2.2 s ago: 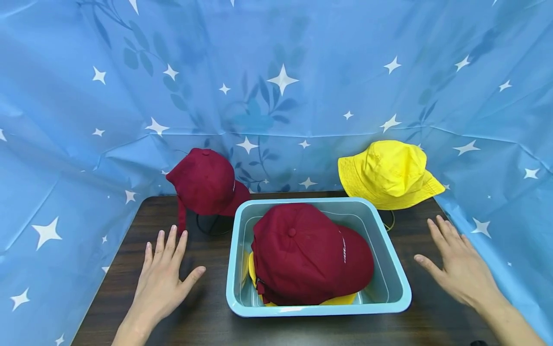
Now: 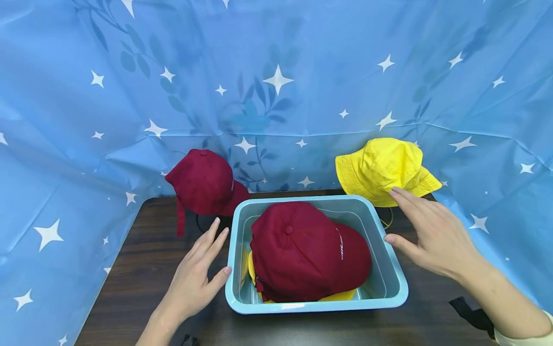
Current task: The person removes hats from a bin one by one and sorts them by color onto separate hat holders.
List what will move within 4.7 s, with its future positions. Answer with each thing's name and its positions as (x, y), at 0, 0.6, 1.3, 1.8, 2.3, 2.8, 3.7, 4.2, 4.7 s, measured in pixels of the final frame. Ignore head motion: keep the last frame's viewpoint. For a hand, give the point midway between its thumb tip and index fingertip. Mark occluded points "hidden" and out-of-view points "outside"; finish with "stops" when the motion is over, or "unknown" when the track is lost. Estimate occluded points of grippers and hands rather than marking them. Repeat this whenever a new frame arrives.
right hand: (390, 216) (371, 217) (356, 224) (345, 225) (337, 233) (325, 243) (310, 250) (303, 245) (299, 242)

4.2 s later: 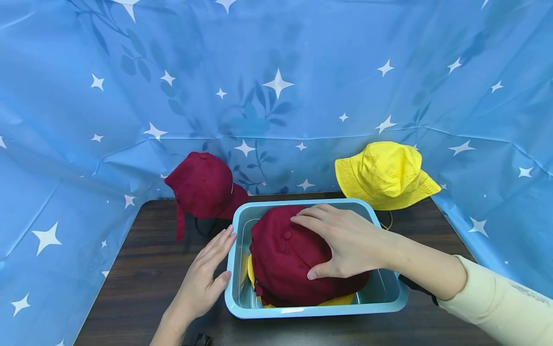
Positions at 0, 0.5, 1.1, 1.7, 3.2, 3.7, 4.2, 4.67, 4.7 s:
maroon baseball cap: (304, 255) (304, 255) (304, 256) (305, 258) (304, 257) (305, 250) (305, 238) (300, 225) (300, 224)
right hand: (303, 249) (299, 246) (303, 251) (304, 252) (313, 243) (321, 228) (327, 216) (331, 201) (331, 200)

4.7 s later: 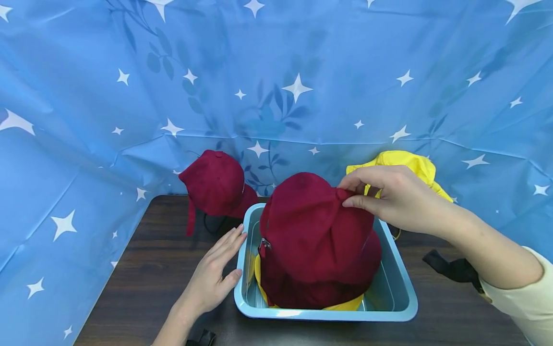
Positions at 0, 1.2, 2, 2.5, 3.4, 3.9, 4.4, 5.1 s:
maroon baseball cap: (316, 226) (300, 187) (272, 163) (255, 157) (229, 156) (225, 158) (221, 170) (218, 179)
right hand: (348, 204) (332, 154) (295, 125) (275, 121) (246, 119) (238, 121) (229, 137) (224, 149)

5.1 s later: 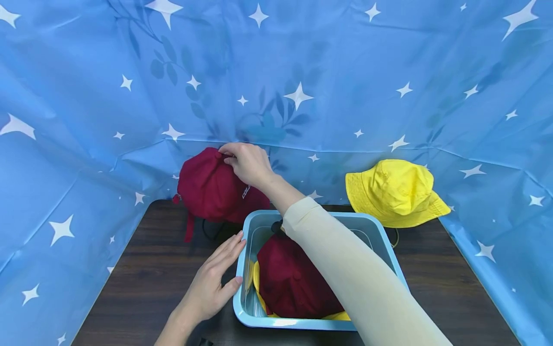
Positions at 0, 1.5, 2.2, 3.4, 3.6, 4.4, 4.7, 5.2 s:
right hand: (226, 155) (256, 152) (291, 168) (313, 223) (315, 230) (313, 251) (312, 261) (312, 269)

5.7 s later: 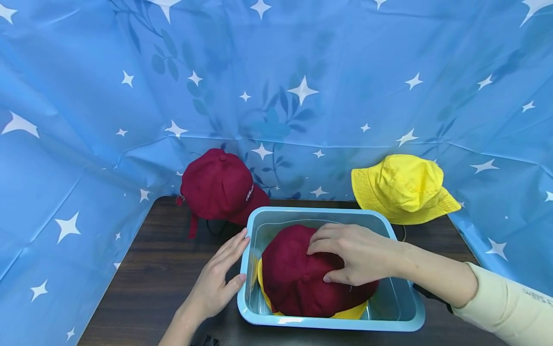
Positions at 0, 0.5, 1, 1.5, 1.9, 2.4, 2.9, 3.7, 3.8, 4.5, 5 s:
maroon baseball cap: (315, 271) (316, 271) (316, 269) (318, 263) (321, 259) (319, 245) (310, 224) (296, 194) (294, 191) (275, 168) (256, 162)
right hand: (320, 269) (322, 267) (325, 257) (329, 249) (332, 244) (334, 228) (333, 203) (320, 164) (318, 159) (294, 135) (274, 128)

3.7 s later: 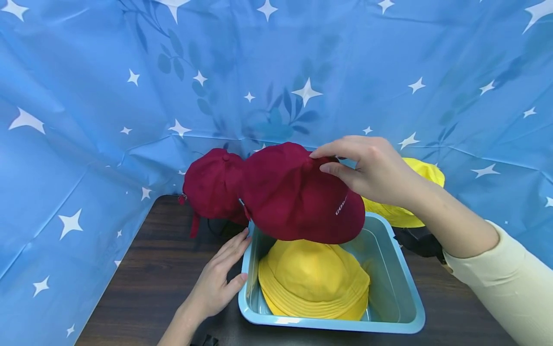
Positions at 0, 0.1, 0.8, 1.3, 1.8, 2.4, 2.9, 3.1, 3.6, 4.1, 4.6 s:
maroon baseball cap: (300, 194) (297, 191) (279, 168) (260, 161) (248, 159) (233, 162) (228, 169) (225, 173) (224, 179) stops
right hand: (324, 165) (322, 160) (298, 136) (278, 129) (266, 130) (249, 134) (242, 140) (238, 144) (232, 150) (232, 156) (236, 157)

